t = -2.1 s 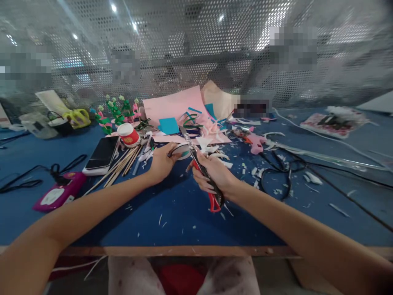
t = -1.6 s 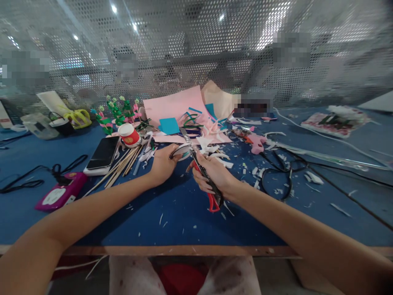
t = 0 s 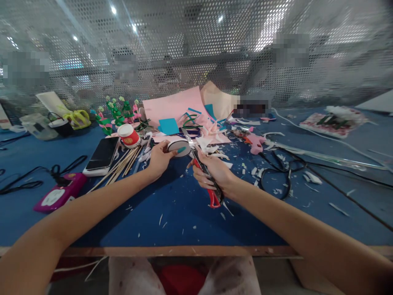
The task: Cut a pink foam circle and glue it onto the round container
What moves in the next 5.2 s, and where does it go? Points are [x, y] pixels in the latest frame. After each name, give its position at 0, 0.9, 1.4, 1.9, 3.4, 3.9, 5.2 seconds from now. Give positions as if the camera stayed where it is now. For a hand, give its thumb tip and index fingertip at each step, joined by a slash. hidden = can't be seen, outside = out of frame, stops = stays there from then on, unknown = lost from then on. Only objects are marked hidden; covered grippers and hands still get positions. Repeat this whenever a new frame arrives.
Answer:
left hand: [181, 151]/[175, 149] [180, 154]/[175, 152] [181, 152]/[181, 147] [184, 162]/[182, 148] [180, 155]/[182, 150] [179, 154]/[179, 150] [179, 155]/[181, 154]

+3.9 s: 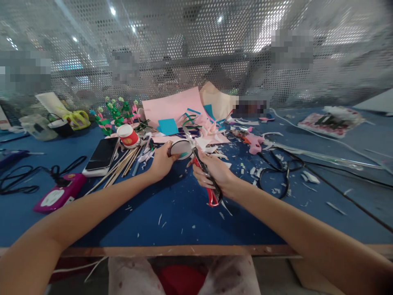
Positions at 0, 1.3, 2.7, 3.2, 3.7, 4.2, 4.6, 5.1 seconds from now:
left hand: [179, 155]/[178, 150] [178, 155]/[180, 154] [178, 155]/[181, 156] [177, 156]/[180, 156] [180, 157]/[180, 159] [180, 153]/[177, 150] [180, 153]/[178, 151] [180, 151]/[176, 142]

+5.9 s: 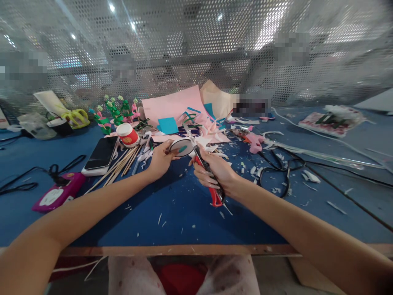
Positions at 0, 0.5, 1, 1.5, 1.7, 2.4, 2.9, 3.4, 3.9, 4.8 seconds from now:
red and black scissors: [203, 162] [201, 165] [205, 159] [203, 163] [203, 163] [204, 163] [203, 164] [205, 161] [217, 143] [211, 145]
round white container with black rim: [181, 147] [180, 148] [183, 146] [182, 148] [182, 150] [181, 147] [182, 150] [183, 148] [187, 151] [190, 158]
left hand: [180, 150]/[180, 146] [179, 150]/[179, 145] [183, 152]/[179, 146] [180, 153]/[177, 152] [181, 154]/[180, 152] [179, 154]/[176, 150] [179, 154]/[177, 154] [182, 153]/[179, 149] [188, 154]/[184, 143] [190, 156]/[184, 148]
right hand: [198, 146]/[194, 162] [194, 144]/[192, 163] [200, 141]/[197, 159] [194, 142]/[194, 162] [194, 142]/[194, 162] [195, 143]/[195, 161] [194, 144]/[195, 162] [201, 142]/[198, 158] [201, 137]/[212, 145] [195, 143]/[204, 152]

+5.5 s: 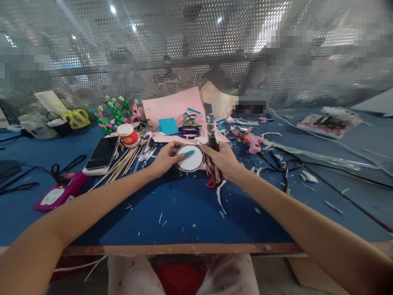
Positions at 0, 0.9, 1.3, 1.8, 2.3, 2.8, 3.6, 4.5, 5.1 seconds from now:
red and black scissors: [212, 146] [210, 149] [212, 148] [203, 151] [203, 159] [203, 161] [202, 163] [219, 145] [210, 148]
round white container with black rim: [190, 157] [187, 152] [186, 150] [186, 149] [187, 151] [186, 151] [183, 149] [192, 146] [184, 156]
left hand: [190, 156]/[184, 147] [190, 171]/[185, 135] [193, 165]/[186, 138] [181, 154]/[192, 144] [177, 150]/[190, 145] [182, 156]/[190, 151] [181, 152]/[184, 152] [185, 150]/[181, 143] [175, 138]/[195, 151]
right hand: [195, 143]/[206, 155] [201, 134]/[204, 155] [208, 127]/[205, 148] [198, 139]/[193, 154] [195, 144]/[197, 162] [194, 145]/[197, 166] [193, 146]/[196, 166] [202, 143]/[214, 150] [194, 149]/[199, 153]

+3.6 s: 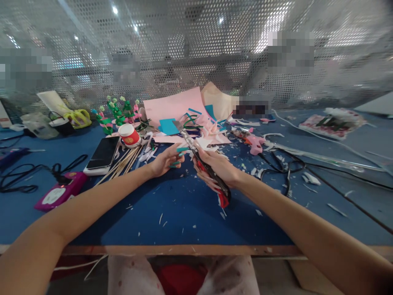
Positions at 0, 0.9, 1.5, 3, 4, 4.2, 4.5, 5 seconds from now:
red and black scissors: [203, 164] [220, 145] [211, 148] [205, 166] stops
round white container with black rim: [184, 149] [193, 146] [185, 156] [179, 152] [180, 154] stops
left hand: [181, 153]/[185, 152] [185, 150]/[182, 143] [176, 138]/[196, 152] [166, 161]/[185, 147] [166, 163]/[188, 149] [166, 165]/[189, 148] [166, 166]/[190, 151] [167, 167]/[192, 153]
right hand: [194, 147]/[197, 167] [203, 143]/[215, 151] [195, 150]/[199, 154] [195, 149]/[196, 167] [194, 150]/[197, 168] [194, 150]/[196, 167] [193, 149]/[199, 169] [193, 151]/[201, 173]

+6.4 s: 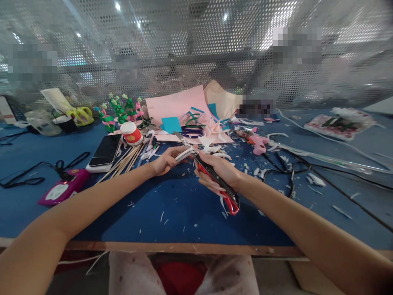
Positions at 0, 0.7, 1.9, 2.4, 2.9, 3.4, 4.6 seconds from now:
left hand: [172, 166]/[196, 152] [169, 161]/[189, 145] [183, 157]/[188, 149] [187, 160]/[186, 156] [184, 158]/[188, 152] stops

